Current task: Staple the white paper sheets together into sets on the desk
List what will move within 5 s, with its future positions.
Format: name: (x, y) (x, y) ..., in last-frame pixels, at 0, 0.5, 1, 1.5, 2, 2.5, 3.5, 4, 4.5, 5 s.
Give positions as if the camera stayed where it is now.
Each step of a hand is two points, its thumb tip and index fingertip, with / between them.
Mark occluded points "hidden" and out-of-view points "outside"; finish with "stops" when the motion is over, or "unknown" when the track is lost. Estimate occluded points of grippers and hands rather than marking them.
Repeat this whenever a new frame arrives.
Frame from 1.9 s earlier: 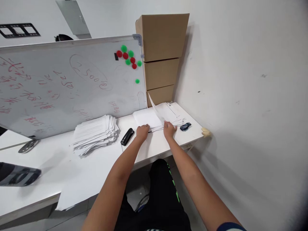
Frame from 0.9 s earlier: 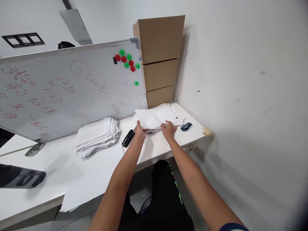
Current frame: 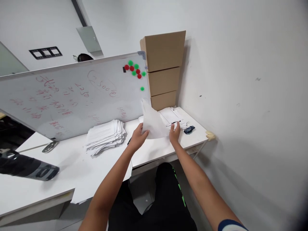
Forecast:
black stapler: (130, 141) (130, 141) (130, 141) (130, 141) (130, 141) (130, 141) (116, 154) (112, 163) (114, 161) (114, 161)
set of blank white sheets: (154, 123) (131, 149) (123, 150) (123, 155) (160, 145) (181, 152) (158, 174) (148, 182) (143, 175) (142, 171)
left hand: (149, 131)/(148, 125) (116, 168)/(113, 158) (105, 167)/(100, 160) (105, 168)/(102, 164) (115, 167)/(112, 160) (117, 161)/(116, 157) (117, 158)/(117, 153) (111, 167)/(114, 160) (113, 166)/(117, 159) (117, 146)/(119, 147)
right hand: (174, 125)/(177, 121) (152, 147)/(150, 140) (149, 144)/(149, 137) (145, 152)/(143, 149) (172, 152)/(174, 146) (191, 168)/(192, 161) (175, 178)/(174, 173) (165, 183)/(164, 179) (158, 173)/(158, 171) (158, 166)/(158, 164)

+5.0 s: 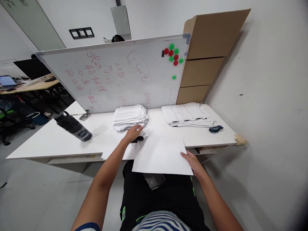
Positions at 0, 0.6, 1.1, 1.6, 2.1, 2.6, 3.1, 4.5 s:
black stapler: (137, 139) (134, 139) (133, 138) (135, 138) (106, 136) (101, 137) stops
set of blank white sheets: (162, 153) (161, 155) (160, 156) (162, 155) (167, 156) (131, 148) hidden (126, 144)
left hand: (143, 126)/(142, 128) (156, 134)/(155, 130) (155, 132)/(154, 127) (138, 141)/(136, 137) (107, 137)/(104, 136) (103, 138)/(98, 136) stops
right hand: (179, 152)/(178, 151) (181, 155)/(180, 153) (180, 163)/(178, 161) (182, 162)/(180, 159) (189, 164)/(187, 161) (153, 149)/(152, 148) unknown

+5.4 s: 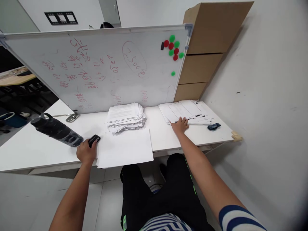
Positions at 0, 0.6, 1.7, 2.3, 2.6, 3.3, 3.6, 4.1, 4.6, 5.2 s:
set of white sheets with printed box and black smudges: (182, 111) (182, 110) hidden (162, 144) (167, 155) (177, 158) (181, 142) (181, 119) (175, 123) (175, 123)
left hand: (96, 141)/(89, 139) (96, 141)/(89, 139) (94, 141)/(85, 139) (142, 157)/(150, 144) (154, 159)/(154, 152) (163, 159)/(161, 158) (165, 148)/(161, 146) (166, 126)/(161, 121) (165, 127)/(161, 124) (163, 127)/(160, 124)

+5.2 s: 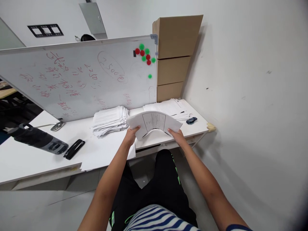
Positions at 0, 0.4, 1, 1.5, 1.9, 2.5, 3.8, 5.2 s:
black stapler: (74, 149) (74, 149) (78, 147) (82, 147) (82, 148) (85, 148) (81, 151) (73, 148)
set of white sheets with printed box and black smudges: (154, 121) (158, 138) (137, 163) (113, 147) (114, 147) (112, 151) (114, 149) (114, 147)
left hand: (141, 126)/(140, 123) (129, 135)/(128, 131) (81, 146)/(75, 146) (84, 147)/(82, 145) (85, 148)/(83, 144) (89, 148)/(87, 144) (97, 132)/(93, 134) (75, 149)/(71, 148)
right hand: (168, 128)/(168, 127) (172, 145)/(173, 142) (151, 167)/(150, 163) (126, 148)/(127, 146) (126, 147)/(128, 145) (124, 148)/(125, 145) (129, 142)/(128, 140) (130, 140)/(130, 139)

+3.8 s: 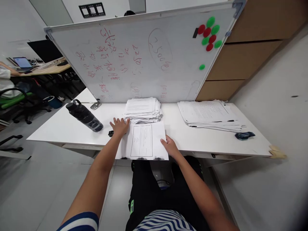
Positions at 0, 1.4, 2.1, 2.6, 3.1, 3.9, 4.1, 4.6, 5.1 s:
black stapler: (113, 133) (106, 129) stops
left hand: (128, 119)/(123, 119) (108, 130)/(104, 128) stops
right hand: (161, 139)/(159, 136) (163, 137)/(161, 136) (162, 138)/(159, 138) (161, 136)/(165, 129) (180, 127)/(182, 123) (198, 124)/(198, 119) (198, 122)/(197, 120) (193, 120)/(200, 116) (197, 118)/(198, 116)

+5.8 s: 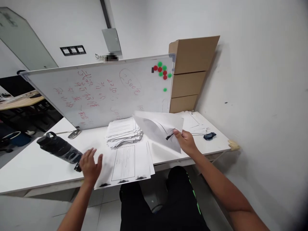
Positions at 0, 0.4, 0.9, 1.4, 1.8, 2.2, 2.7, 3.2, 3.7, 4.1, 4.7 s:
black stapler: (78, 167) (78, 167) (78, 167) (78, 167) (78, 167) (78, 167) (78, 167) (78, 167) (78, 167) (78, 167) (84, 162)
set of white sheets with blank back: (161, 129) (155, 157) (163, 130) (167, 137) (167, 141) (167, 148) (176, 149) (161, 147) (166, 159) (164, 163) (165, 167)
left hand: (102, 155)/(98, 149) (138, 153)/(137, 149) (152, 134)/(148, 132) (160, 142)/(157, 140) (159, 147)/(156, 145) (159, 152)/(155, 149) (144, 150)/(144, 146) (142, 152)/(139, 149) (143, 156)/(138, 149) (142, 159)/(138, 153) (102, 156)/(97, 152)
right hand: (174, 131)/(175, 138) (179, 141)/(169, 142) (179, 139)/(174, 136) (178, 143)/(175, 140) (184, 151)/(182, 145) (191, 160)/(187, 156) (193, 157)/(189, 155) (180, 150)/(177, 148) (186, 155)/(183, 153) (184, 158)/(181, 157) (184, 166)/(183, 164)

